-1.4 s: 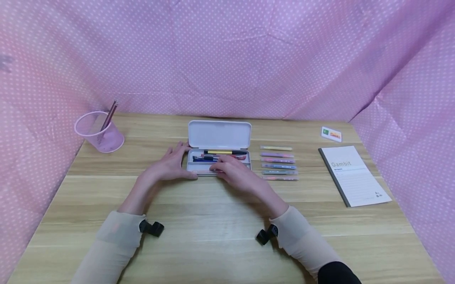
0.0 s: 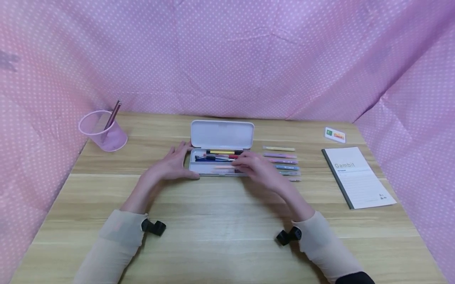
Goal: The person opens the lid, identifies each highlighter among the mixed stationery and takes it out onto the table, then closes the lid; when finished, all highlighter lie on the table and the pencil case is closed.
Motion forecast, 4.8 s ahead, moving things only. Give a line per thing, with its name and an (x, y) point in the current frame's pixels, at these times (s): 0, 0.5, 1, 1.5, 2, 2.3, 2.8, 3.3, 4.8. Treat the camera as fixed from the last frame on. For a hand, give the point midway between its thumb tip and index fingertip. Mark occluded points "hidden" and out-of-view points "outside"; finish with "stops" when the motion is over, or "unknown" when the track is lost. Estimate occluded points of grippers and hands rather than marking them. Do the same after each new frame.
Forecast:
peach highlighter: (227, 167) (268, 177) (281, 182) stops
right hand: (233, 168) (274, 178) (288, 183) (287, 185) (287, 185) (287, 185) (287, 185) (287, 185) (252, 124)

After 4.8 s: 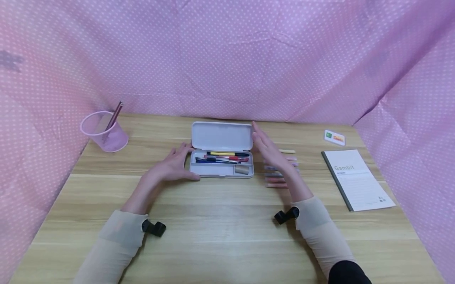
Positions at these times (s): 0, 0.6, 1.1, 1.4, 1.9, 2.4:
pale lavender hinged pencil case: (223, 150) (222, 150) (222, 156) (222, 159) stops
left hand: (195, 163) (195, 163) (195, 162) (194, 159) (196, 159) (211, 165)
right hand: (253, 126) (251, 128) (243, 139) (237, 145) (230, 155) (228, 163)

